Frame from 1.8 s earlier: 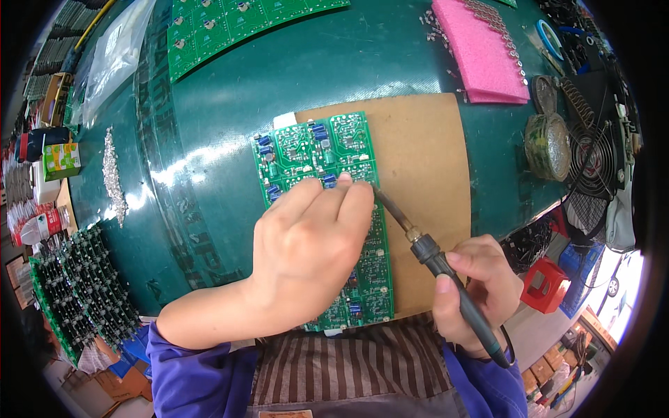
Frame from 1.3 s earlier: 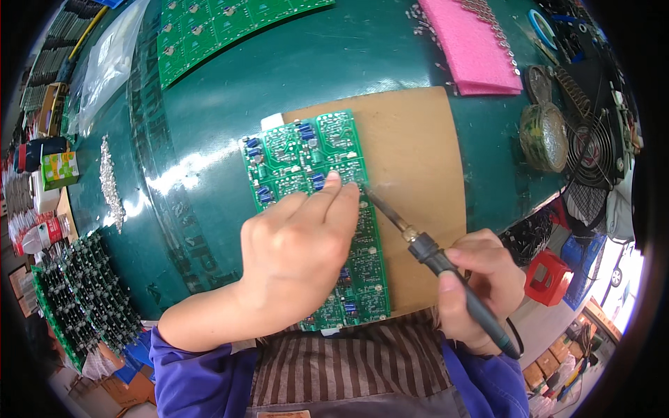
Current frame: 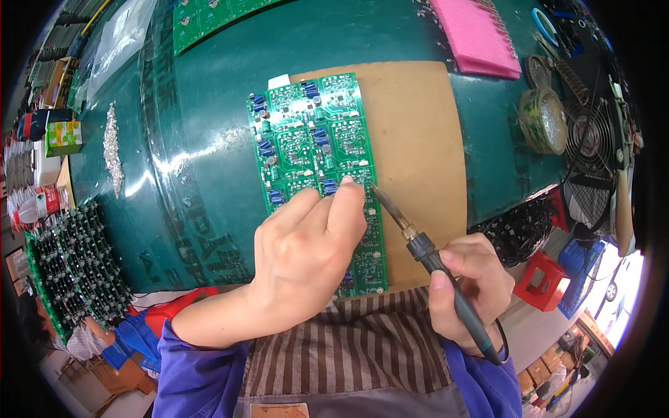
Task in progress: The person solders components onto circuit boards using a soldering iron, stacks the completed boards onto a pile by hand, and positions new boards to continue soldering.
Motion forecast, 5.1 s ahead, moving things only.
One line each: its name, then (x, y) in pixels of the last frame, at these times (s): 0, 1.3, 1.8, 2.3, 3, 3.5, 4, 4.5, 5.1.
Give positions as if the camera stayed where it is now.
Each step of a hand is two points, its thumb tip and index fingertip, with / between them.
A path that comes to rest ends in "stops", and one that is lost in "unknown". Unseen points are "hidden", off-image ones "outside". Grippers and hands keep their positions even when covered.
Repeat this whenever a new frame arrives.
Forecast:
soldering iron: (435, 265) (442, 302) (429, 303) (424, 304) (553, 203) (434, 333) (427, 330) stops
left hand: (349, 207)/(353, 199) (353, 258)/(361, 244) (355, 248)/(365, 240) (352, 249)/(362, 240) (344, 253)/(352, 245) (355, 286)/(362, 281) (361, 279)/(367, 276) stops
right hand: (430, 273)/(446, 255) (442, 307)/(457, 294) (426, 311)/(441, 299) (424, 311)/(437, 300) (556, 196)/(565, 190) (430, 336)/(445, 326) (424, 331)/(438, 323) stops

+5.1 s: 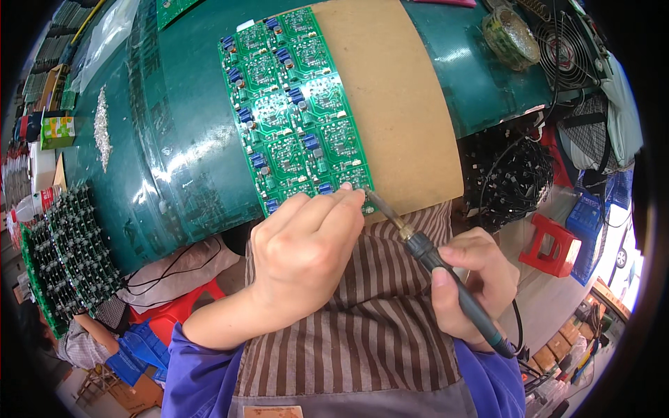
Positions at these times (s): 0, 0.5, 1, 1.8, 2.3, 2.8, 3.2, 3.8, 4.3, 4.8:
soldering iron: (434, 262) (537, 156) (463, 56) (339, 70) (340, 71) (338, 72) (363, 86) (362, 117) (359, 119) (382, 154)
right hand: (434, 269)/(446, 252) (545, 173)/(551, 159) (472, 62)/(475, 50) (347, 73)/(354, 56) (347, 77)/(352, 56) (343, 77)/(350, 57) (370, 92)/(378, 70) (369, 124)/(375, 100) (363, 124)/(371, 101) (389, 165)/(398, 137)

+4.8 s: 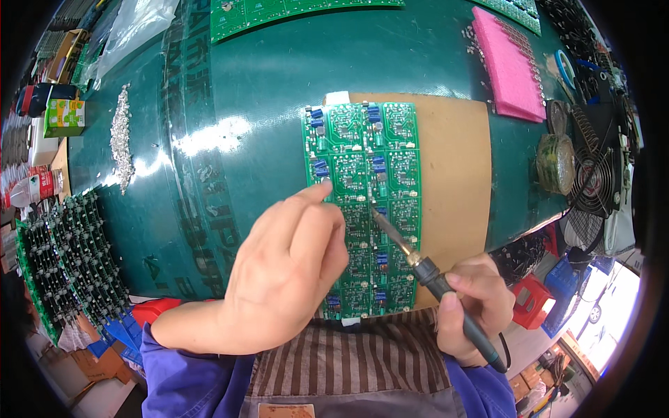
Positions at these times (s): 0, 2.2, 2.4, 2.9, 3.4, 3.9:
soldering iron: (437, 284) (422, 295) (421, 296) (513, 267) (505, 262) (423, 297)
left hand: (326, 230)/(330, 224) (337, 238)/(348, 228) (337, 239)/(349, 228) (323, 239)/(329, 234) (330, 229)/(333, 226) (332, 238)/(334, 231)
right hand: (439, 293)/(454, 277) (421, 303)/(435, 290) (421, 302)/(434, 289) (521, 279)/(532, 268) (504, 279)/(516, 267) (424, 304)/(437, 291)

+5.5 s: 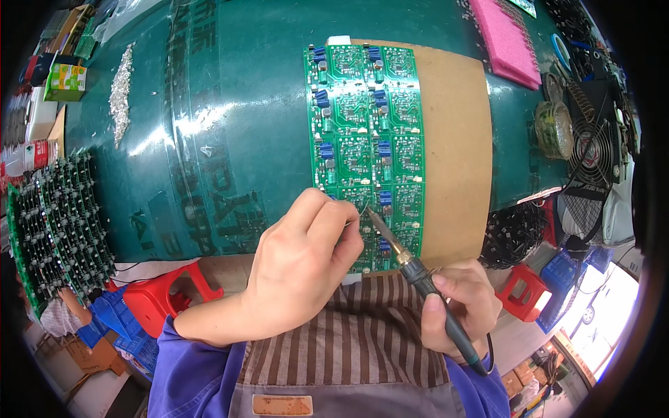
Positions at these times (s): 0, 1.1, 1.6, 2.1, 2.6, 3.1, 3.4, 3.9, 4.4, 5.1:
soldering iron: (424, 285) (421, 317) (416, 316) (425, 317) (555, 198) (528, 138) (544, 137) (532, 143) (531, 139) (530, 154)
green circuit board panel: (369, 152) (369, 152) (369, 152) (369, 152) (369, 152) (385, 145) (422, 167) (391, 191) (396, 189) (269, 91)
left hand: (346, 225)/(352, 217) (345, 266)/(348, 261) (345, 261)/(349, 257) (351, 268)/(357, 260) (324, 245)/(303, 221) (346, 265)/(316, 176) (331, 289)/(377, 255) (285, 259)/(276, 210) (264, 223)/(275, 210) (189, 212)/(181, 231)
right hand: (424, 295)/(437, 280) (418, 325)/(433, 313) (416, 323)/(429, 313) (427, 323)/(442, 314) (555, 185)/(563, 181) (483, 152)/(513, 145) (489, 148)/(527, 132) (491, 161)/(522, 142) (497, 160)/(522, 144) (491, 173)/(514, 157)

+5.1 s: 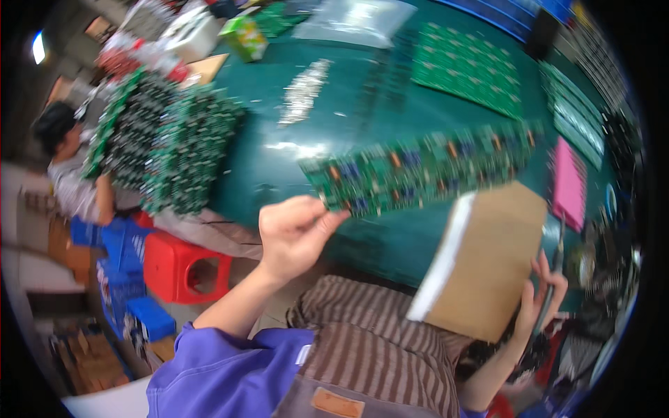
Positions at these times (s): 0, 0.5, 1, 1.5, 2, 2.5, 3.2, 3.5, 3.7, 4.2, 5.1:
soldering iron: (554, 274) (516, 294) (537, 311) (564, 216) (563, 116) (540, 110) (544, 118) (558, 147) (541, 171) (477, 250) (503, 192)
green circuit board panel: (429, 170) (154, 145) (163, 141) stops
brown cardboard sheet with white strip: (484, 261) (482, 248) (490, 259) (530, 236) (469, 28) (465, 60) (467, 63) (460, 78) (424, 158) (390, 287) (481, 254)
green circuit board panel: (465, 86) (465, 86) (465, 86) (465, 86) (465, 86) (465, 86) (461, 112) (455, 151) (436, 178) (386, 238) (454, 239)
left hand: (335, 213)/(320, 222) (130, 197)/(135, 200) (157, 199)/(166, 198) (447, 310)/(479, 267) (406, 24)/(409, 30) (418, 52)/(406, 52) (420, 64)/(404, 54) (377, 92)/(374, 74) (323, 159)/(319, 123) (296, 253)/(293, 257) (439, 315)/(433, 314)
right hand: (524, 282)/(543, 275) (474, 325)/(508, 307) (501, 337)/(523, 325) (620, 254)/(610, 239) (528, 91)/(549, 89) (516, 96)/(530, 95) (516, 99)/(532, 98) (523, 139)/(551, 133) (503, 195)/(533, 173) (465, 278)/(471, 265) (505, 199)/(495, 182)

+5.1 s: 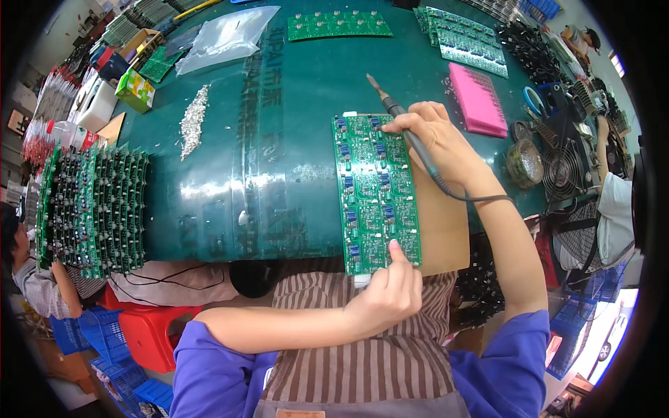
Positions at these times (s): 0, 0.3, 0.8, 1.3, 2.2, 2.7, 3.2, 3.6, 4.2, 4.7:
soldering iron: (408, 132) (411, 135) (470, 120) (468, 179) (448, 171) (446, 170) (461, 189) (455, 204) (450, 202) (457, 201)
left hand: (398, 270)/(390, 272) (277, 331)/(280, 256) (21, 181)/(32, 166) (342, 152)/(346, 141) (383, 144)/(386, 134) (381, 147)/(386, 137) (382, 151)/(390, 138) (391, 171)/(395, 160) (389, 173)/(396, 155) (384, 176)/(393, 166)
right hand: (414, 137)/(395, 125) (413, 145)/(395, 131) (456, 146)/(463, 131) (467, 179)/(469, 165) (447, 175)/(454, 162) (444, 174)/(452, 162) (459, 195)/(469, 180) (451, 213)/(460, 193) (447, 211)/(456, 192) (452, 211)/(460, 191)

